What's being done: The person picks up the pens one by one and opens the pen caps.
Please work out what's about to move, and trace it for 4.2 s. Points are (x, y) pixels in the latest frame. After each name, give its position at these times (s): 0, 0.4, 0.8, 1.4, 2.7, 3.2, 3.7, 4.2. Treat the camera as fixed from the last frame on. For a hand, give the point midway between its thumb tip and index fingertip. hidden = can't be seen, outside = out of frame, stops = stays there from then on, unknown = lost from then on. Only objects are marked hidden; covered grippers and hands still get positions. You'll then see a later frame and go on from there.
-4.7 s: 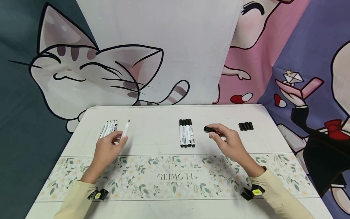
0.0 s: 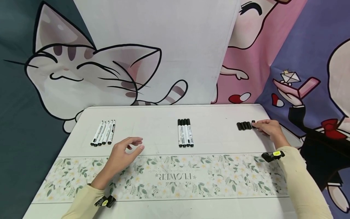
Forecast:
white marker pen: (180, 135) (180, 135) (180, 135) (180, 135) (180, 135) (178, 135) (171, 131) (166, 127)
black pen cap: (179, 122) (179, 122) (179, 122) (179, 122) (179, 122) (178, 122) (174, 119) (172, 115)
left hand: (141, 143) (148, 139) (158, 130) (173, 129) (180, 134) (177, 137) (170, 136) (164, 132)
right hand: (254, 124) (255, 124) (253, 121) (229, 125) (200, 141) (197, 138) (199, 136) (201, 132)

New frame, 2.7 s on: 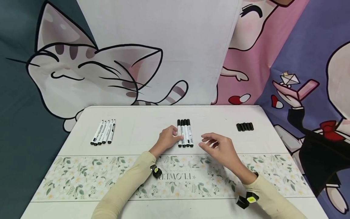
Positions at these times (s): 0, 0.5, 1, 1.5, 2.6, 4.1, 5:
white marker pen: (179, 134) (178, 134) (171, 131) (166, 127) (172, 148) (177, 148) (175, 149)
black pen cap: (179, 122) (178, 122) (175, 119) (172, 115) (185, 138) (188, 140) (187, 142)
left hand: (180, 134) (177, 137) (170, 136) (164, 132) (172, 150) (178, 150) (177, 150)
right hand: (200, 141) (198, 138) (199, 136) (202, 132) (185, 138) (186, 142) (185, 145)

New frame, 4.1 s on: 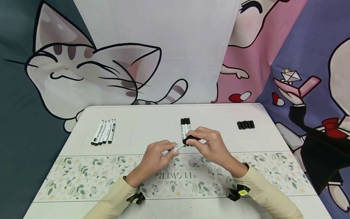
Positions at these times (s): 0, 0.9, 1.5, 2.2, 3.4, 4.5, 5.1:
white marker pen: (176, 148) (174, 149) (174, 150) (174, 152) (171, 152) (132, 131) (100, 125)
black pen cap: (188, 140) (186, 142) (186, 143) (187, 145) (190, 143) (207, 133) (214, 129)
left hand: (178, 149) (176, 149) (176, 150) (176, 151) (174, 153) (132, 136) (99, 129)
right hand: (185, 141) (184, 144) (185, 145) (186, 147) (190, 144) (209, 135) (215, 130)

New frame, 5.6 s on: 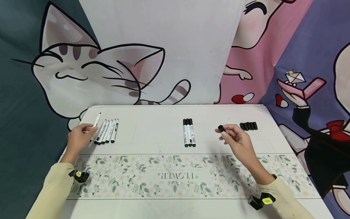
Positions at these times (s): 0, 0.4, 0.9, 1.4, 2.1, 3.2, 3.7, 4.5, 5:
white marker pen: (95, 125) (96, 127) (97, 130) (98, 131) hidden (98, 132) stops
black pen cap: (221, 128) (226, 129) (228, 130) (231, 130) (240, 123) (264, 118) (262, 123) (258, 125) (259, 125)
left hand: (92, 127) (92, 128) (92, 130) (93, 131) (100, 124) (137, 136) (147, 140) (158, 137) (165, 131)
right hand: (222, 131) (227, 132) (229, 134) (232, 134) (241, 126) (265, 118) (263, 123) (261, 124) (257, 122)

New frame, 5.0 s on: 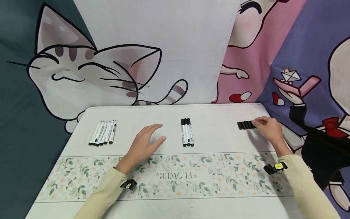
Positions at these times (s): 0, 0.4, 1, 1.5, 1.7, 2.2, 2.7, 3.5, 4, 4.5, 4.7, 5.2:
white marker pen: (183, 134) (183, 134) (183, 134) (183, 134) (183, 134) (184, 134) (182, 133) (175, 131) (173, 129) (175, 137) (176, 140) (177, 144)
black pen cap: (183, 122) (183, 122) (183, 122) (183, 122) (183, 122) (183, 122) (181, 121) (177, 119) (180, 116) (186, 127) (188, 131) (190, 137)
left hand: (163, 131) (171, 126) (179, 128) (182, 131) (184, 131) (183, 133) (181, 133) (174, 137) (172, 134) (174, 140) (174, 143) (177, 147)
right hand: (254, 121) (241, 121) (227, 129) (215, 137) (210, 140) (202, 143) (199, 142) (201, 135) (204, 131) (199, 127) (194, 130) (187, 138)

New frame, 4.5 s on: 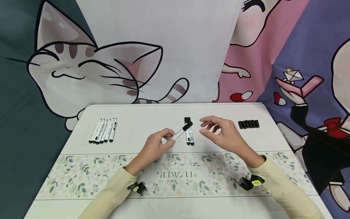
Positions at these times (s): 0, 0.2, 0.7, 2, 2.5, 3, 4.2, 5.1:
white marker pen: (177, 136) (177, 139) (178, 144) (179, 146) (179, 148) (176, 146) (108, 125) (88, 126)
black pen cap: (188, 126) (189, 131) (191, 136) (193, 139) (194, 141) (196, 136) (217, 127) (230, 127)
left hand: (174, 139) (175, 142) (178, 146) (182, 149) (182, 149) (178, 147) (104, 129) (85, 127)
right hand: (200, 126) (195, 129) (188, 137) (190, 142) (191, 143) (194, 138) (216, 129) (229, 129)

